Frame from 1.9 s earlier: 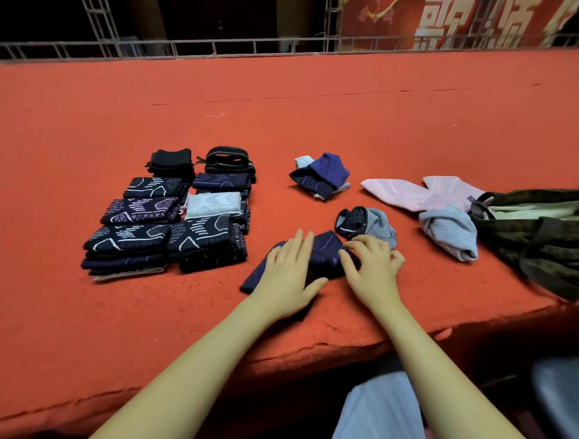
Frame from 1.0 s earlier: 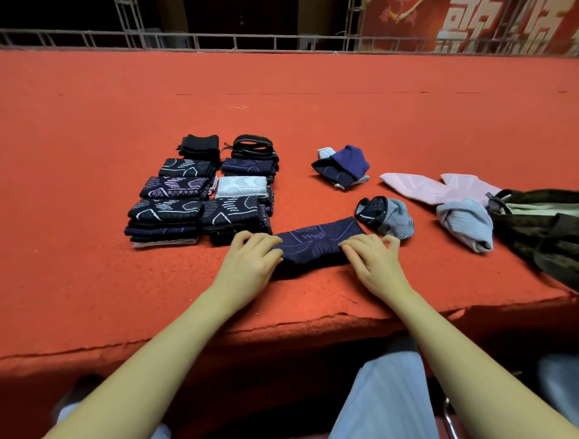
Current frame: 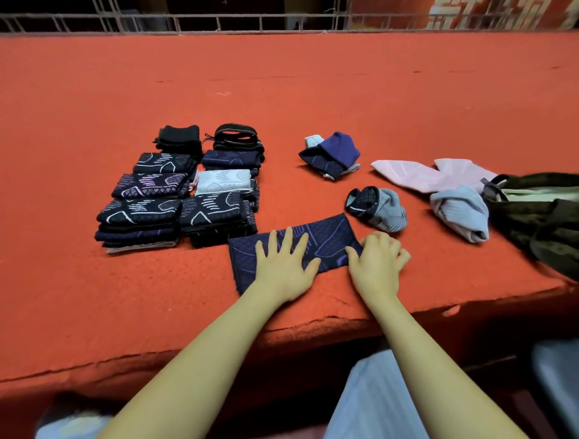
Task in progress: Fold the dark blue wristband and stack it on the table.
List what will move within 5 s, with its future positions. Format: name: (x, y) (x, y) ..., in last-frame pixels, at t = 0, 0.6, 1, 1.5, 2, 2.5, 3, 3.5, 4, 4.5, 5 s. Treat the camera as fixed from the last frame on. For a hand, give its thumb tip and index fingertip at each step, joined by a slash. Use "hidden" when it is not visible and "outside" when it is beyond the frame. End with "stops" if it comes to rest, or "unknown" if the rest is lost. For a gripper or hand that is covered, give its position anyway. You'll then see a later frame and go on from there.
dark blue wristband: (299, 249) (298, 253) (298, 251) (276, 256) (279, 256) (282, 254) (310, 249) (308, 250) (264, 239) (238, 252) (224, 259)
left hand: (317, 257)/(304, 230) (338, 257)/(337, 229) (295, 254)/(289, 232) (253, 269)/(232, 270) (250, 271)/(242, 245) (256, 253)/(252, 230) (303, 248)/(303, 222) (302, 249)/(303, 227) (248, 231)/(250, 207) (220, 250)/(221, 244) (211, 287)/(209, 274)
right hand: (352, 246)/(364, 243) (356, 247)/(356, 239) (329, 244)/(332, 240) (283, 258)/(287, 248) (290, 269)/(282, 246) (293, 269)/(284, 252) (330, 235)/(327, 231) (317, 248)/(328, 252) (266, 234)/(273, 226) (243, 251)/(239, 233) (227, 278)/(226, 268)

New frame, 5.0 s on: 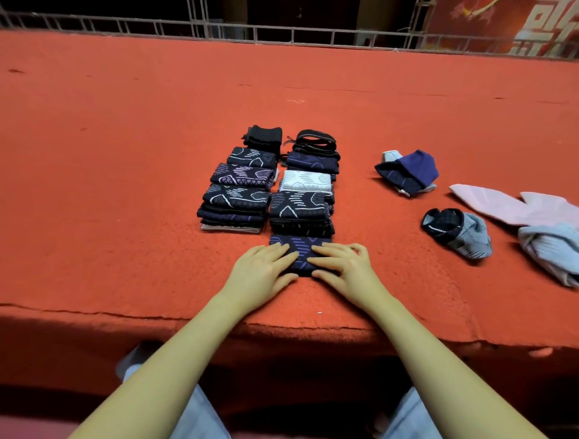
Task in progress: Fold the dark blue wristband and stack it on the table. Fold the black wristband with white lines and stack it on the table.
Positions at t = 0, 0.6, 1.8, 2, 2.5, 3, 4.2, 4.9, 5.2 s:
black wristband with white lines: (457, 232) (457, 232) (439, 229) (422, 230) (408, 235) (409, 240) (412, 236) (423, 232) (421, 229)
left hand: (293, 275)/(287, 264) (372, 260)/(365, 254) (429, 226)/(424, 230) (405, 223)/(408, 221) (367, 213)/(367, 216) (400, 222)/(404, 215) (369, 215)/(365, 221) (419, 230)/(407, 220) (418, 243)/(410, 231)
right hand: (310, 271)/(305, 261) (406, 249)/(399, 236) (452, 238)/(456, 229) (438, 239)/(439, 233) (430, 241)/(435, 240) (422, 230)/(419, 228) (468, 227)/(460, 235) (430, 237)/(437, 229) (445, 230)/(452, 223)

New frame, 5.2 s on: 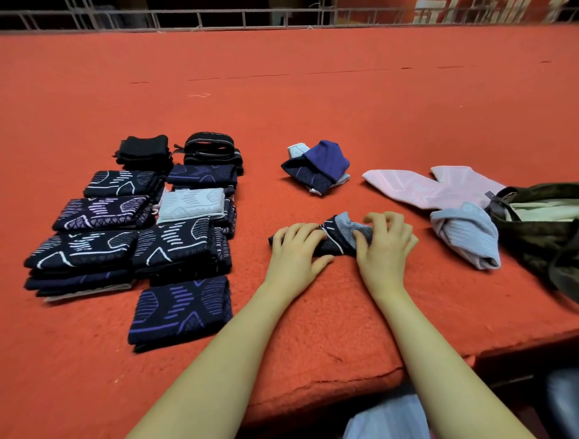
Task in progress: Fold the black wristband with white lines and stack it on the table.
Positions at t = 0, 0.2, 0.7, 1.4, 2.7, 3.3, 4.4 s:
black wristband with white lines: (333, 236) (333, 234) (333, 234) (337, 268) (323, 267) (321, 264) (316, 275)
left hand: (331, 256)/(322, 241) (325, 242)/(321, 239) (311, 238)/(311, 235) (298, 264)/(292, 265) (307, 270)/(296, 263) (296, 312)/(287, 291) (305, 305)/(282, 299)
right hand: (357, 233)/(362, 224) (348, 230)/(354, 227) (375, 222)/(374, 221) (391, 224)/(393, 243) (338, 257)/(341, 233) (310, 310)/(306, 286) (343, 262)/(340, 262)

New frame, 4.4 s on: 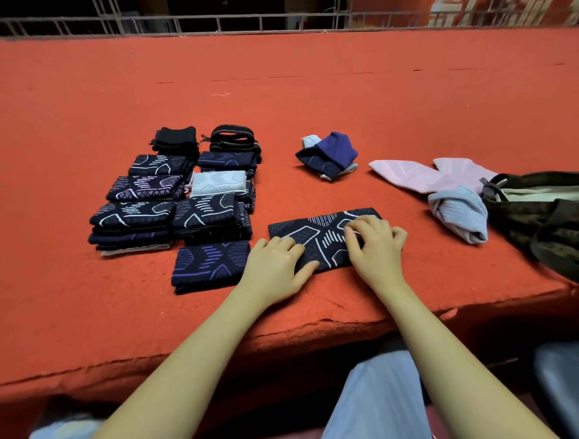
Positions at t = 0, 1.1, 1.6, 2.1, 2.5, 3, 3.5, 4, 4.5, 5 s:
black wristband with white lines: (324, 240) (331, 243) (308, 247) (302, 249) (300, 242) (306, 238) (328, 235) (330, 239) (319, 238) (275, 223)
left hand: (314, 262)/(294, 261) (341, 242)/(341, 220) (290, 244)/(279, 233) (265, 249)/(273, 223) (281, 221)/(283, 197) (290, 223)/(291, 192) (322, 246)/(323, 223) (323, 234)/(333, 217) (313, 216)/(321, 204) (253, 210)/(257, 198)
right hand: (347, 228)/(345, 230) (357, 235)/(361, 229) (324, 252)/(334, 254) (327, 255)/(316, 223) (312, 251)/(310, 228) (318, 246)/(318, 244) (336, 233)/(339, 240) (347, 243)/(356, 246) (331, 231)/(334, 228) (282, 219)/(282, 205)

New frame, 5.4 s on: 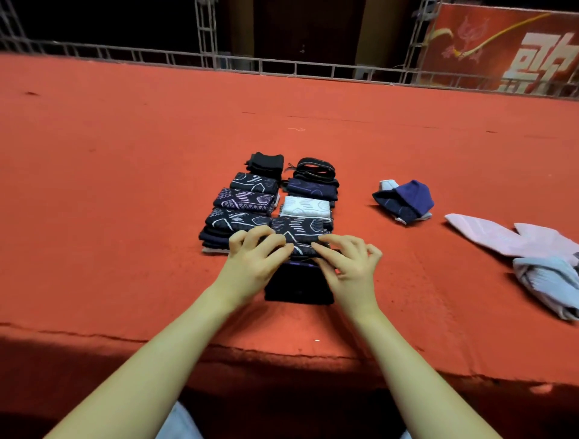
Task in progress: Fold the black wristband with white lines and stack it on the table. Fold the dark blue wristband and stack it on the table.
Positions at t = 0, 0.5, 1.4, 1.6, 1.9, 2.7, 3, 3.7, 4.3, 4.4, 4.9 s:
black wristband with white lines: (301, 250) (297, 269) (310, 269) (282, 271) stops
dark blue wristband with white tag: (404, 201) (404, 201) (404, 201) (404, 201) (404, 201) (407, 198) (413, 210) (420, 263) (410, 272) stops
left hand: (283, 248)/(290, 243) (285, 285)/(279, 271) (301, 280)/(298, 266) (328, 261)/(327, 245) (377, 238)/(376, 225) (396, 216)/(398, 202) (408, 219)/(403, 213) (419, 250)/(412, 268) (394, 262)/(387, 271) (396, 255)/(390, 262) (386, 239)/(381, 245)
right hand: (316, 253)/(311, 244) (303, 281)/(305, 253) (323, 270)/(322, 256) (353, 259)/(351, 247) (400, 244)/(407, 231) (412, 211)/(411, 214) (419, 211)/(413, 216) (436, 246)/(424, 250) (410, 268)/(421, 257) (409, 266)/(423, 243) (443, 252)/(439, 262)

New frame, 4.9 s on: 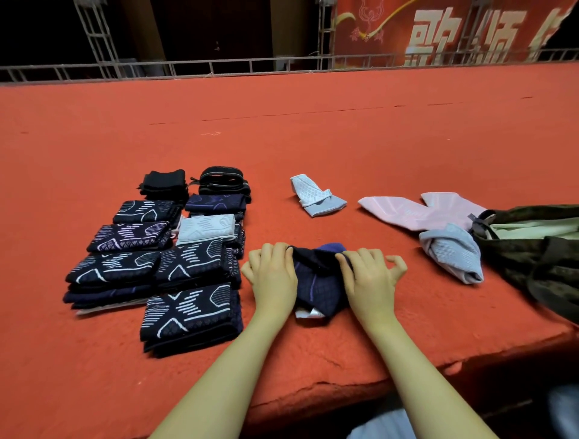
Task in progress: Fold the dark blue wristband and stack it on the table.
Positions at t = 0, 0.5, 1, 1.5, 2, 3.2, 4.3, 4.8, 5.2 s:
dark blue wristband with white tag: (318, 281) (315, 271) (318, 290) (323, 263) (324, 305) (324, 284) (296, 240) (305, 244) (307, 245)
left hand: (288, 249)/(288, 254) (279, 241)/(276, 248) (313, 272)/(303, 278) (286, 243)/(283, 254) (310, 282)/(297, 290) (292, 260)/(278, 278) (310, 264)/(305, 250) (308, 242)/(308, 243) (299, 234)/(297, 236)
right hand: (344, 251)/(346, 260) (361, 254)/(363, 264) (323, 262)/(329, 270) (372, 245)/(371, 263) (322, 278)/(324, 276) (359, 263)/(357, 248) (332, 261)/(339, 240) (337, 239)/(335, 238) (314, 255)/(341, 231)

